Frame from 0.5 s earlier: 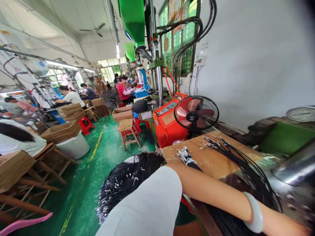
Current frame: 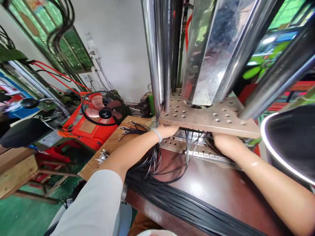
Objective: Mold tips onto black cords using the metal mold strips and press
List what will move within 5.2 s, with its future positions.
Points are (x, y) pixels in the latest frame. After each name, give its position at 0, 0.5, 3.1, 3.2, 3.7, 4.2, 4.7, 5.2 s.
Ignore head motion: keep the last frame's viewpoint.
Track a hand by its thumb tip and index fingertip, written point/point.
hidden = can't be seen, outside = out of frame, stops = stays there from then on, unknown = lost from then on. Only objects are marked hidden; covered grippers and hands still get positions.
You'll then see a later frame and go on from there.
small bunch of black cords: hidden hidden hidden hidden hidden (228, 209) (222, 200) (232, 204)
right hand: (216, 132)/(210, 132) (204, 138)/(196, 131) outside (234, 224)/(226, 212) (254, 184)/(248, 172) outside outside outside

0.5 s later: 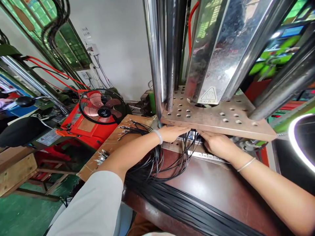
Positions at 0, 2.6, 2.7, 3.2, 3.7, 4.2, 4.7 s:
small bunch of black cords: hidden hidden hidden hidden (236, 217) (228, 206) (240, 212)
left hand: (176, 135)/(188, 130) outside outside (201, 205)/(199, 197) (215, 217)/(203, 208) (199, 204)/(194, 202) (230, 223)/(215, 209)
right hand: (208, 139)/(199, 131) outside (241, 232)/(232, 218) (263, 190)/(256, 176) outside outside outside

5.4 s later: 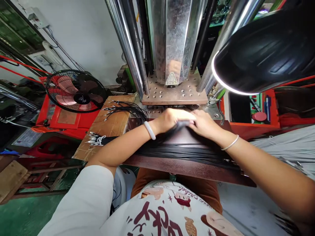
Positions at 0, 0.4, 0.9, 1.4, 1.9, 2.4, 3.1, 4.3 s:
slotted metal mold strip: (184, 130) (181, 139) (188, 141) (188, 140) (195, 141) (191, 141) stops
small bunch of black cords: (176, 127) (168, 125) (183, 144) (183, 152) (188, 154) (184, 153) stops
left hand: (190, 123)/(195, 124) (182, 117)/(183, 118) (179, 131)/(184, 134) (182, 136)/(187, 138) (187, 144)/(188, 144) (173, 131)/(180, 133) (180, 142)/(184, 142) (176, 141)/(179, 143)

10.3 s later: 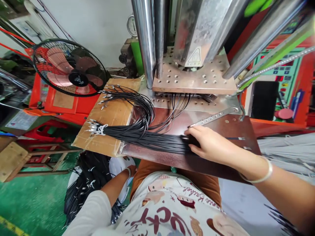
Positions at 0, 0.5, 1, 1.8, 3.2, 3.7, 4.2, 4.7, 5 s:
slotted metal mold strip: (209, 120) (209, 120) (209, 120) (209, 120) (205, 139) (211, 140) (209, 140) (219, 140) (217, 141)
small bunch of black cords: (183, 138) (194, 137) (190, 129) (184, 116) (196, 150) (206, 154) (200, 154) stops
right hand: (192, 141)/(188, 137) (206, 140)/(204, 138) (211, 123)/(201, 118) (200, 120)/(197, 123) (219, 142)/(213, 140) (227, 138)/(223, 138) (238, 145)/(234, 145) (259, 174)/(261, 178) (264, 161)/(260, 156)

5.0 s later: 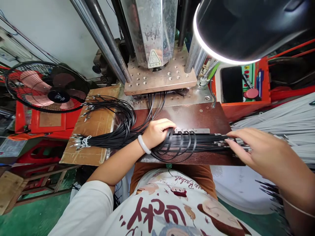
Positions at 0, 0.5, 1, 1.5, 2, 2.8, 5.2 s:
slotted metal mold strip: (190, 131) (190, 131) (189, 130) (188, 131) (185, 130) (179, 131) (182, 128)
small bunch of black cords: (155, 106) (155, 106) (155, 106) (155, 106) (155, 106) (155, 106) (158, 88)
single black cord: hidden (224, 136) (218, 132) (209, 126) (213, 142) (201, 146) (198, 144)
left hand: (174, 128)/(177, 130) (174, 136)/(179, 137) (169, 128)/(171, 130) (167, 130)/(172, 132) (168, 127)/(170, 129) (156, 123)/(162, 118) (164, 74)/(176, 88)
right hand: (229, 142)/(227, 137) (235, 136)/(234, 135) (231, 133)/(234, 139) (223, 123)/(229, 130) (204, 130)/(202, 129) (199, 133)/(196, 134) (178, 91)/(174, 88)

